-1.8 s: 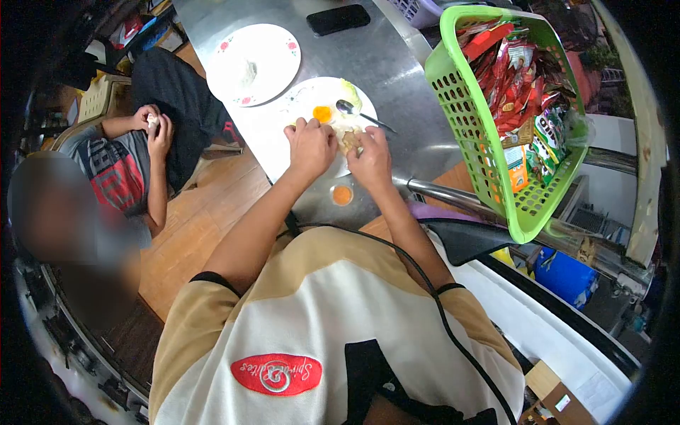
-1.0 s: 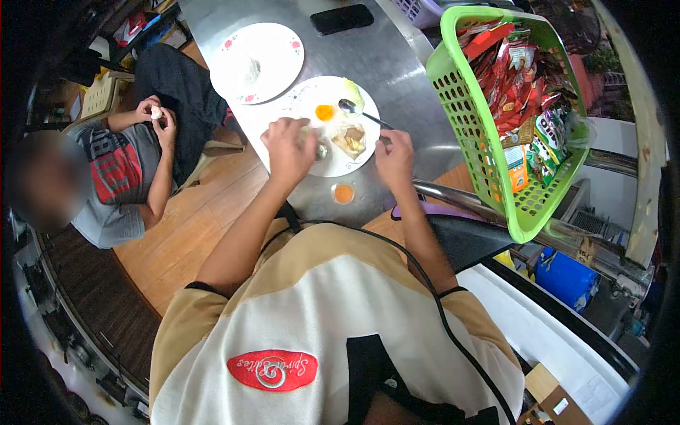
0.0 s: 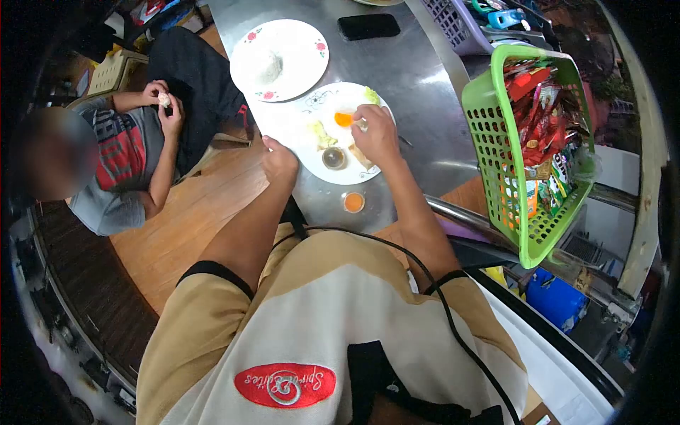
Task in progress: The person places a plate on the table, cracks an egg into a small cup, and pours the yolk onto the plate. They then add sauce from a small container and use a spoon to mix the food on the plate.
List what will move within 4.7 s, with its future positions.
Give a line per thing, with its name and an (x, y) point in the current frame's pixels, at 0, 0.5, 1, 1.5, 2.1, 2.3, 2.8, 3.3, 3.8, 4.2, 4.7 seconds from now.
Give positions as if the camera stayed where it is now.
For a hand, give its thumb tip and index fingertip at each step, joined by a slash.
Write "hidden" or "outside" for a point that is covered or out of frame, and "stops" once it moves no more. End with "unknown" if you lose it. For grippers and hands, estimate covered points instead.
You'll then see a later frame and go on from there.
small cup of bright yellow-orange sauce: (343, 118) (348, 120) (383, 151) (378, 150) (376, 155) (375, 155) (377, 154) (369, 132) (340, 110) stops
small cup of dark brown sauce: (334, 158) (334, 158) (334, 158) (334, 158) (334, 158) (334, 158) (334, 158) (334, 158) (334, 158) (334, 159) (368, 158)
right hand: (354, 125)/(358, 114) (343, 129)/(353, 115) (378, 159)/(387, 140) (375, 158)/(381, 140) (373, 164)/(377, 143) (373, 164)/(378, 144) (374, 160)/(377, 141) (361, 141)/(372, 126) (341, 133)/(346, 115) (339, 172)/(327, 152) (362, 170)/(366, 144)

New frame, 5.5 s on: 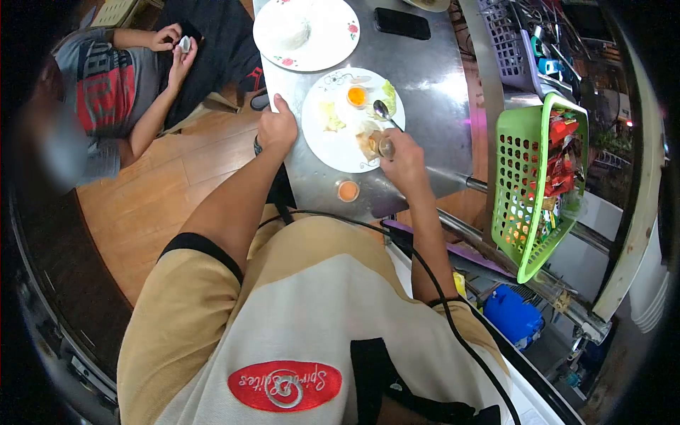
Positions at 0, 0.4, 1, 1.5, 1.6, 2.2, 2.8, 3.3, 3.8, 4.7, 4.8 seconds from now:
small cup of dark brown sauce: (386, 147) (381, 138) (379, 136) (377, 139) (376, 137) (383, 140) (392, 152) (353, 137) (353, 128) stops
small cup of pale orange sauce: (348, 190) (348, 190) (348, 190) (348, 190) (348, 190) (348, 190) (348, 190) (348, 190) (348, 190) (375, 180) (398, 161)
left hand: (278, 96)/(270, 112) (278, 95)/(271, 113) (277, 94)/(271, 112) (278, 95)/(271, 110) (278, 94)/(271, 110) (279, 93)/(272, 109) (279, 92)/(270, 106) (280, 92)/(271, 104) (283, 91)/(269, 101) (344, 180)/(347, 180) (333, 177)/(334, 179)
right hand: (386, 153)/(385, 133) (380, 150)/(383, 127) (379, 146)/(380, 121) (381, 152)/(381, 128) (379, 146)/(380, 122) (384, 152)/(388, 130) (387, 163)/(400, 144) (347, 147)/(366, 124) (357, 193)/(368, 174) (372, 184)/(386, 167) (392, 163)/(408, 151)

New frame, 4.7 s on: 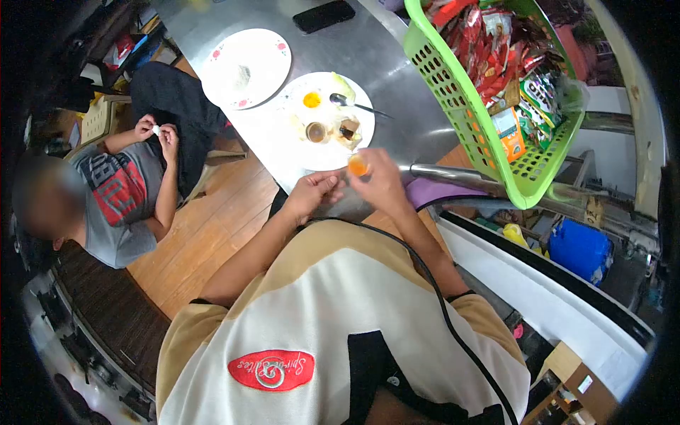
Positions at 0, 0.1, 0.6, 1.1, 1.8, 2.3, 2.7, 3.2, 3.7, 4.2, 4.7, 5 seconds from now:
small cup of pale orange sauce: (358, 166) (373, 138) (378, 92) stops
metal spoon: (357, 106) (357, 106) (355, 106) (364, 110) (355, 148) (347, 142) (345, 142) (351, 141) stops
left hand: (333, 178)/(339, 176) (323, 180)/(327, 180) (280, 127)/(274, 118) (304, 98)/(302, 89) (327, 157)/(324, 150) (329, 152)/(322, 149) (330, 151)/(322, 147) (332, 151)/(324, 142) (333, 150)/(327, 144) stops
right hand: (355, 171)/(360, 149) (367, 143)/(376, 125) (370, 111)/(371, 105) (378, 124)/(379, 121) (382, 171)/(374, 158) (362, 164)/(351, 144) (360, 163)/(348, 143) (363, 164)/(358, 148) (367, 152)/(364, 143) (364, 161)/(355, 145) (367, 159)/(359, 144) (370, 169)/(360, 149)

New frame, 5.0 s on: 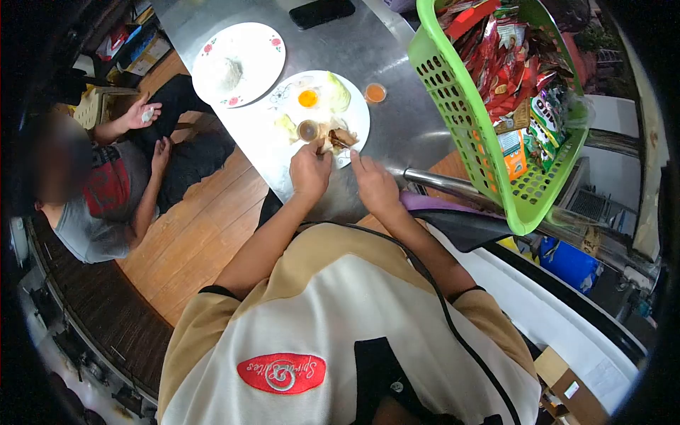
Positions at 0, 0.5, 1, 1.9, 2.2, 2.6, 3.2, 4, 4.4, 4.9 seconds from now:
metal spoon: (346, 146) (349, 151) (348, 158) (346, 148) (348, 147) (348, 146) (351, 153) (360, 158) (354, 158) (365, 161)
left hand: (328, 154)/(322, 143) (326, 153)/(322, 141) (330, 150)/(327, 141) (327, 155)/(323, 147) (327, 152)/(324, 143) (343, 180)/(359, 155) outside/(385, 402) (300, 163)/(297, 156) (333, 163)/(326, 151) (326, 156)/(322, 154)
right hand: (363, 174)/(354, 154) (364, 163)/(354, 151) (357, 167)/(351, 155) (362, 161)/(352, 150) (358, 161)/(353, 150) (361, 164)/(353, 156) (359, 164)/(354, 153) (373, 165)/(369, 158) (362, 166)/(358, 160) (376, 173)/(372, 175)

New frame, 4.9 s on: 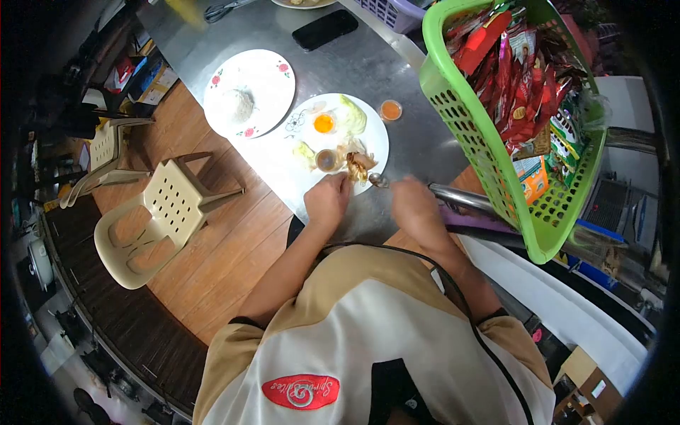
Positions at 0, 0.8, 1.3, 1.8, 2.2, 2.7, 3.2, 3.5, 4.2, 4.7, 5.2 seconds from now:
metal spoon: (387, 184) (372, 188) (381, 182) (380, 180) (378, 185) (297, 294) hidden hidden (389, 243) (389, 156) (374, 148)
left hand: (348, 180)/(344, 178) (353, 180)/(346, 179) (309, 183)/(304, 181) (267, 201)/(264, 199) (231, 248)/(230, 248) (207, 253)/(207, 253) (211, 203)/(211, 207) (229, 180)/(238, 182) (269, 194)/(269, 180) (267, 187)/(263, 179) (296, 165)/(295, 159)
right hand: (399, 195)/(396, 197) (381, 195)/(376, 186) (391, 188)/(386, 180) (394, 188)/(388, 179) (389, 195)/(386, 185) (345, 325)/(335, 304) unknown

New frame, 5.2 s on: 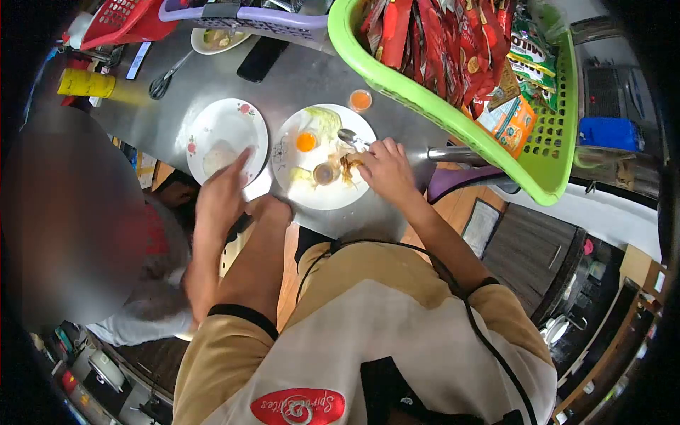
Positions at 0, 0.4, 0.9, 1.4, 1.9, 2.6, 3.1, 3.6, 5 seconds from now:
filled food wrap: (351, 166) (352, 163) (348, 165) (343, 168) (330, 173) (330, 173) (330, 173) hidden hidden
small lettuce piece: (302, 176) (302, 176) (302, 176) (302, 176) (295, 175) (334, 160) (313, 179) (311, 170) hidden
left hand: (298, 190)/(295, 185) (317, 147)/(313, 147) (259, 192)/(263, 205) (255, 200)/(265, 202) (267, 198)/(262, 207) (246, 206)/(264, 199) (251, 204)/(261, 203) (253, 201)/(264, 203) (327, 189)/(313, 165)
right hand: (364, 167)/(363, 158) (364, 165)/(368, 157) (368, 162)/(369, 158) (363, 170)/(360, 162) (300, 184)/(303, 181) (330, 150)/(326, 143) (317, 195)/(307, 188) (319, 179)/(316, 175) (323, 159)/(322, 151)

